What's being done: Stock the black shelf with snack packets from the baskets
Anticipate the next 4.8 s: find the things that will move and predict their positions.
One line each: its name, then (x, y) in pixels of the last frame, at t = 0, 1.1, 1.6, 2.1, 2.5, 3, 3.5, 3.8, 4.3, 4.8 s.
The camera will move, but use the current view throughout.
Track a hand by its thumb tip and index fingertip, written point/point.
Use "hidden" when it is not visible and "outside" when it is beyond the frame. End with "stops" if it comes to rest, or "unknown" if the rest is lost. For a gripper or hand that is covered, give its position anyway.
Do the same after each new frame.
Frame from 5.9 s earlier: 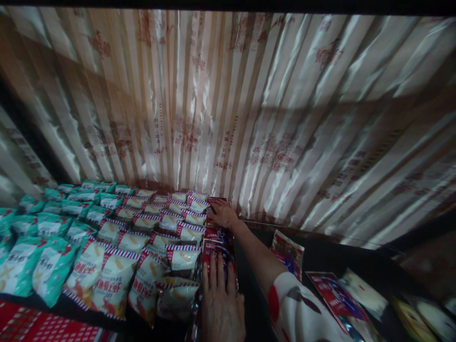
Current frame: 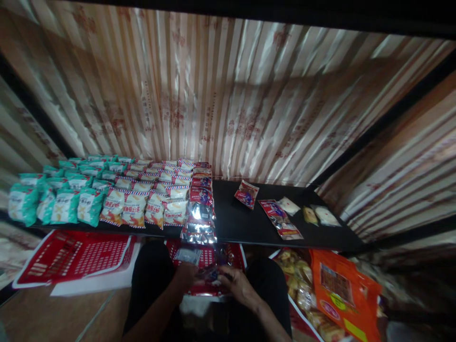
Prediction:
red and silver snack packet: hidden (216, 251) (217, 238) (216, 221) (216, 199) (208, 179) (203, 174) stops

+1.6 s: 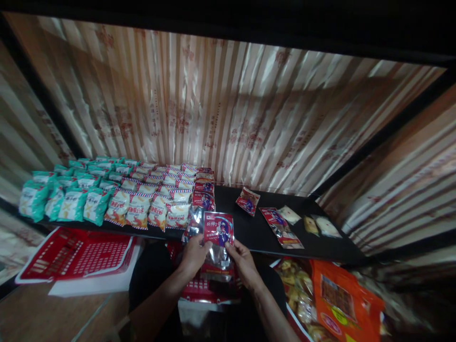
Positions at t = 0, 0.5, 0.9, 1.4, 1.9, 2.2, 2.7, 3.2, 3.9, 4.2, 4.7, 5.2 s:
red and silver snack packet: (218, 243) (218, 225) (218, 203) (210, 183) (206, 178) stops
left hand: (211, 243)/(211, 241) (209, 225)/(204, 217) (212, 216)/(207, 203) (212, 199)/(210, 189) (211, 203)/(208, 187) (210, 201)/(207, 187) (210, 201)/(207, 187) (211, 199)/(207, 189) stops
right hand: (228, 244)/(221, 240) (224, 225)/(226, 215) (221, 201)/(227, 195) (215, 182)/(216, 178) (211, 178)/(212, 174) (210, 177)/(211, 175) (209, 178)/(210, 176) (208, 179)/(211, 177) (210, 181)/(211, 179) (211, 181)/(212, 179) (210, 180)/(212, 179) (205, 177)/(207, 173)

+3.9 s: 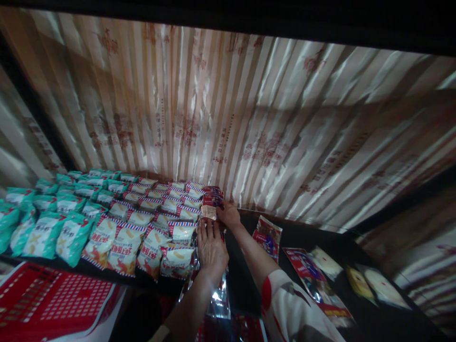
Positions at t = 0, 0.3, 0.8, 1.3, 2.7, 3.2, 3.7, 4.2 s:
right hand: (219, 208)/(219, 205) (219, 208)/(221, 205) (219, 207)/(221, 205) (213, 202)/(214, 197) (201, 208)/(205, 199) (200, 207)/(205, 198) (201, 205)/(205, 197) (215, 201)/(214, 199)

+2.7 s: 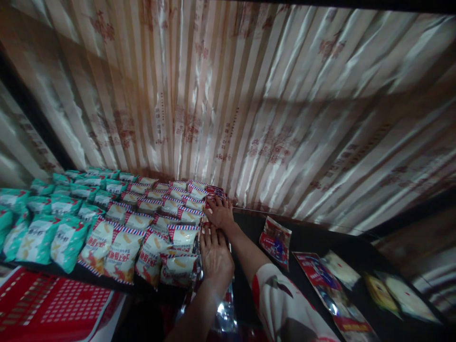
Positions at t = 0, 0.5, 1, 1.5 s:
right hand: (204, 209)/(208, 200) (203, 208)/(208, 199) (204, 206)/(208, 197) (219, 202)/(218, 199)

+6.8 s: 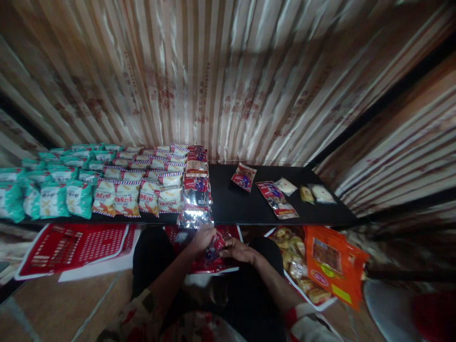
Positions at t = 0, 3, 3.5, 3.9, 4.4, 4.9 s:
red and silver snack packet: (214, 249) (226, 212) (221, 209) (214, 193) (201, 172) (198, 168)
right hand: (220, 258)/(220, 259) (233, 222)/(230, 214) (227, 208)/(229, 209) (218, 190)/(222, 191) (207, 169)/(209, 168) (204, 169)/(209, 163)

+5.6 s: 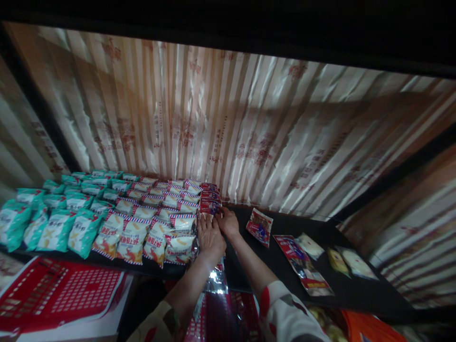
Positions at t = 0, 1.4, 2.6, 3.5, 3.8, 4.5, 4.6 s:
red and purple snack packet: (259, 226) (259, 226) (259, 226) (259, 226) (259, 226) (259, 230) (259, 236)
left hand: (219, 233)/(214, 218) (218, 235)/(209, 220) (217, 235)/(209, 220) (221, 236)/(213, 220) (246, 260)/(243, 239) (254, 288)/(254, 273) (251, 286)/(252, 273)
right hand: (218, 214)/(220, 209) (202, 209)/(204, 201) (202, 208)/(203, 201) (212, 207)/(211, 202) (240, 225)/(237, 218) (260, 249)/(255, 247) (259, 256)/(254, 254)

